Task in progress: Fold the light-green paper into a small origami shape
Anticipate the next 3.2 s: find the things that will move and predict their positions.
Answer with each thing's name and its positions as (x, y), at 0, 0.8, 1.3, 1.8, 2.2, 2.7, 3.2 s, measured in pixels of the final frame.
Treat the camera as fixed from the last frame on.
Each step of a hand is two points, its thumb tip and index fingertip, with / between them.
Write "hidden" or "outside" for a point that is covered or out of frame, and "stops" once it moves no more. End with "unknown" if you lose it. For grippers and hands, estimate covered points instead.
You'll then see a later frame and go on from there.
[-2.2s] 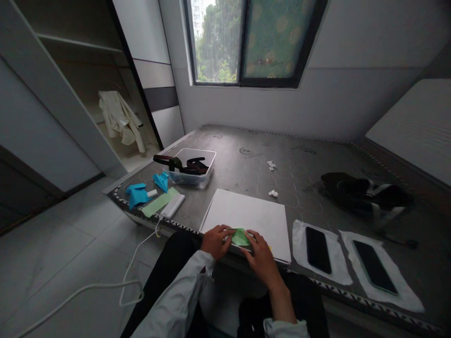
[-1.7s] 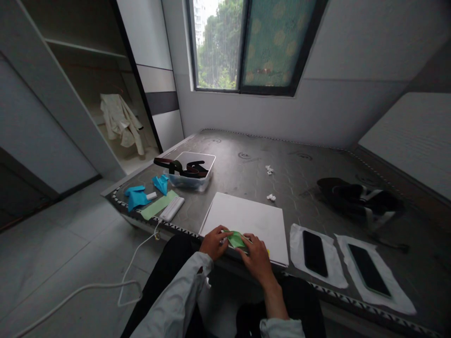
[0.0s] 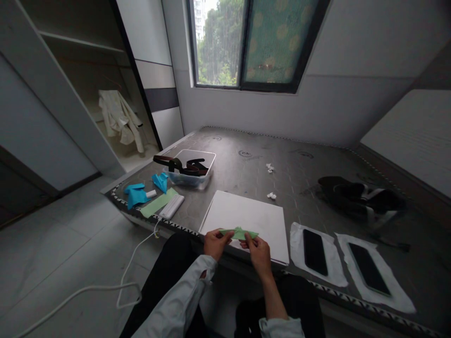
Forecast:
light-green origami paper: (239, 234) (238, 229) (241, 233) (266, 218) (272, 217) stops
left hand: (235, 231)/(232, 234) (224, 224)/(226, 225) (227, 228)/(230, 226) (220, 229)/(225, 223) (222, 233)/(226, 228) (222, 238)/(226, 237) (200, 234)/(206, 232)
right hand: (245, 233)/(241, 238) (255, 231)/(253, 230) (254, 231)/(248, 238) (281, 225)/(276, 224) (283, 227)/(294, 222) (272, 232)/(275, 227) (268, 245)/(266, 241)

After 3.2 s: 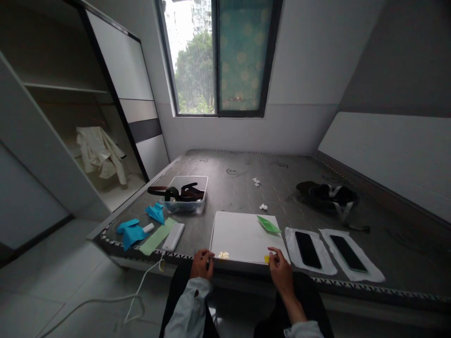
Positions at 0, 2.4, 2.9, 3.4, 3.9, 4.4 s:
light-green origami paper: (268, 225) hidden hidden (225, 258) (226, 254) (224, 260)

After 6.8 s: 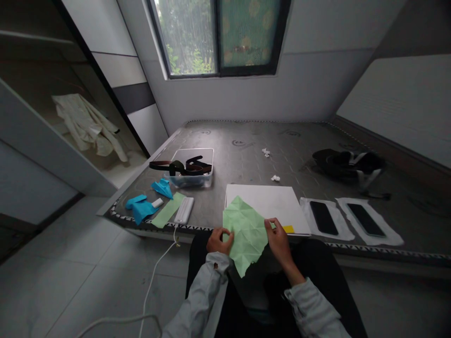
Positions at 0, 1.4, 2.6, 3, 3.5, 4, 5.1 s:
light-green origami paper: (245, 234) hidden (252, 220) (251, 221) (254, 219) (253, 223) (256, 230)
right hand: (266, 220)/(266, 226) (279, 225)/(283, 212) (272, 226)/(272, 234) (274, 225)/(275, 219) (250, 238)/(247, 221) (257, 237)/(247, 226) (258, 227)/(254, 225)

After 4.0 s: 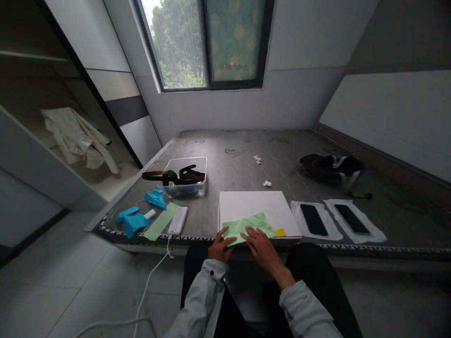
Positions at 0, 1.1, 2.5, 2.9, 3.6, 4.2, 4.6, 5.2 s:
light-green origami paper: (247, 228) (248, 236) (237, 236) (238, 236) (244, 234) (244, 239) (244, 246) (243, 237)
left hand: (230, 245)/(234, 237) (233, 257)/(242, 246) (230, 240)/(228, 242) unknown
right hand: (250, 242)/(240, 233) (251, 232)/(247, 231) (253, 236)/(254, 219) (250, 242)/(240, 236) (250, 233)/(249, 236) (253, 232)/(249, 235) (250, 239)/(247, 237) (250, 238)/(246, 234)

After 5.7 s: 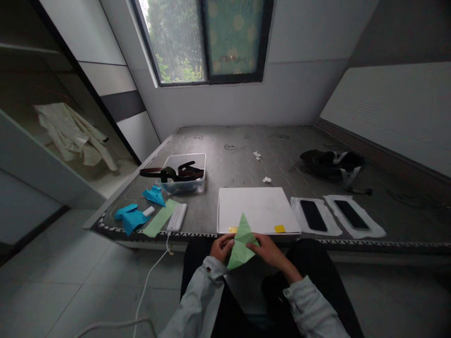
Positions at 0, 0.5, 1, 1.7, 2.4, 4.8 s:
light-green origami paper: (242, 243) (239, 239) (241, 241) (243, 237) (237, 234) hidden
left hand: (235, 241)/(236, 237) (233, 239)/(235, 240) (235, 240)/(237, 242) (229, 233)/(228, 236) (232, 235)/(231, 238) unknown
right hand: (247, 243)/(243, 239) (247, 235)/(247, 231) (249, 232)/(249, 225) (264, 226)/(258, 219) (247, 238)/(247, 236) unknown

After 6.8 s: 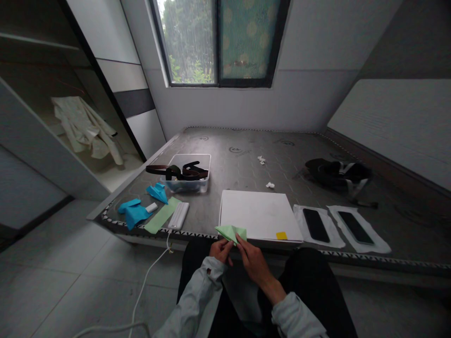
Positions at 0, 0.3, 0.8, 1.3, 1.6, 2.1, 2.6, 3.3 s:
light-green origami paper: (232, 234) (232, 235) (233, 235) (229, 241) (236, 247) (238, 249) (244, 249) (242, 245)
left hand: (234, 241)/(237, 243) (235, 243)/(235, 246) (234, 244)/(233, 251) (235, 244)/(232, 251) (230, 242)/(230, 233) (225, 247)/(233, 240) (233, 240)/(235, 237) (234, 244)/(234, 236)
right hand: (239, 246)/(233, 234) (236, 250)/(231, 238) (238, 252)/(231, 235) (245, 252)/(233, 235) (248, 245)/(241, 230) (253, 250)/(241, 239) (252, 246)/(247, 233) (250, 254)/(247, 242)

